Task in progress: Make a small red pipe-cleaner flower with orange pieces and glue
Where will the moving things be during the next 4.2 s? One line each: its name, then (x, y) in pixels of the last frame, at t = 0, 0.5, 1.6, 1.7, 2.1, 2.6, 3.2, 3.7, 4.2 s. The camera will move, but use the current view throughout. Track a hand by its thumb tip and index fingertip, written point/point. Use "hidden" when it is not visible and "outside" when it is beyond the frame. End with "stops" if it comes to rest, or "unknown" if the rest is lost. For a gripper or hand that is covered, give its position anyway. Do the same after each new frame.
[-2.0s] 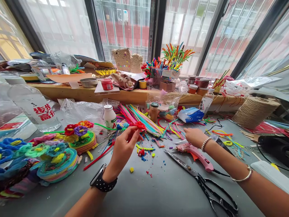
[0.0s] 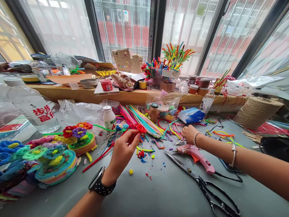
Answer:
right hand: (185, 138)/(183, 138) (185, 141)/(184, 138) (181, 141)/(181, 139) (183, 138)/(185, 139) (187, 142)/(187, 136) (184, 137)/(186, 137) (179, 135)/(181, 136) unknown

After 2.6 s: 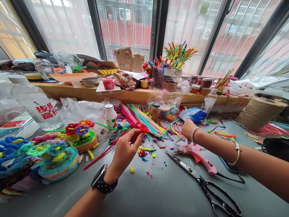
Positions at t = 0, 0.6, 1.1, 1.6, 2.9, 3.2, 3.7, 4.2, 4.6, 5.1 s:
right hand: (185, 137)/(187, 137) (180, 135)/(182, 136) unknown

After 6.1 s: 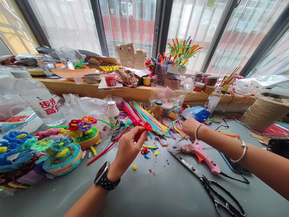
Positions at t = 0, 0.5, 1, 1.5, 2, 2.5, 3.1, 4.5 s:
right hand: (185, 142)/(187, 135) (181, 137)/(182, 135) (189, 144)/(188, 139) (194, 140)/(198, 143) (176, 139)/(188, 140) (174, 142)/(185, 140) (174, 143)/(185, 139) (177, 142)/(187, 138)

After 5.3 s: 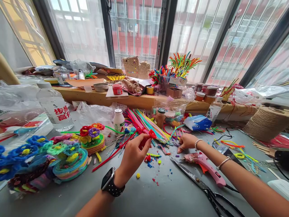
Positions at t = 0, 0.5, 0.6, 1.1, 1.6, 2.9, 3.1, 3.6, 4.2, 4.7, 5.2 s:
red pipe-cleaner flower: (152, 134) (149, 132) (148, 131) (147, 131) (146, 129) (131, 124) (132, 125) (133, 126) (135, 127) stops
small white-handled scissors: (182, 146) (186, 140) (192, 142) (199, 145) (196, 141) (152, 183) (152, 183) (155, 179) (150, 183) stops
left hand: (151, 140)/(152, 141) (148, 139)/(150, 138) (147, 138)/(149, 137) (146, 137)/(148, 137) (146, 136)/(147, 135) (140, 136)/(133, 136) (140, 136)/(134, 137) (142, 139)/(136, 137) (143, 139)/(137, 138) stops
right hand: (178, 152)/(187, 147) (179, 142)/(191, 146) (183, 143)/(193, 151) (190, 146)/(195, 155) (188, 141)/(193, 150) (158, 189)/(154, 183) (158, 191)/(155, 184) (159, 186)/(157, 180) (154, 146)/(153, 151) (149, 144)/(148, 145) (147, 144)/(146, 146)

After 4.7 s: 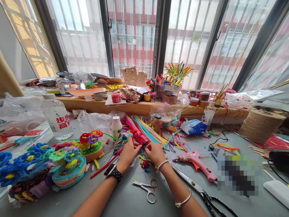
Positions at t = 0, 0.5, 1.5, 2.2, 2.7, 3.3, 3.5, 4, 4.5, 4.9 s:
red pipe-cleaner flower: (133, 133) (133, 132) (131, 133) (131, 132) (123, 129) stops
left hand: (141, 145)/(136, 143) (142, 144)/(136, 143) (140, 143)/(135, 142) (137, 144)/(134, 142) (132, 137)/(129, 137) stops
right hand: (147, 149)/(145, 150) (145, 149)/(144, 151) (147, 146)/(143, 143) (153, 143)/(150, 139) (147, 145)/(143, 140) (149, 139)/(146, 130) (149, 139)/(146, 133) (146, 138)/(143, 137) (147, 137)/(144, 137) (144, 140)/(143, 138)

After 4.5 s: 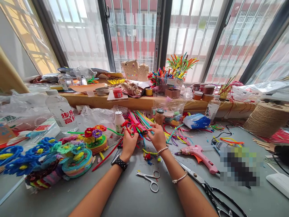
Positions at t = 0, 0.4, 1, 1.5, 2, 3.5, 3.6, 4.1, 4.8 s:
orange pipe cleaner: hidden hidden hidden hidden hidden (148, 132) (148, 131) (156, 127) (179, 119)
left hand: (136, 133)/(133, 133) (136, 133)/(133, 132) (136, 133)/(133, 133) (137, 134)/(133, 133) (137, 134)/(133, 134) (144, 133)/(136, 134) stops
right hand: (150, 131)/(147, 131) (147, 134)/(145, 132) (149, 132)/(147, 132) (149, 132)/(147, 134) (148, 133)/(147, 131) (150, 132)/(147, 133) (150, 131)/(148, 132) (166, 127)/(162, 129) (207, 125)/(202, 120)

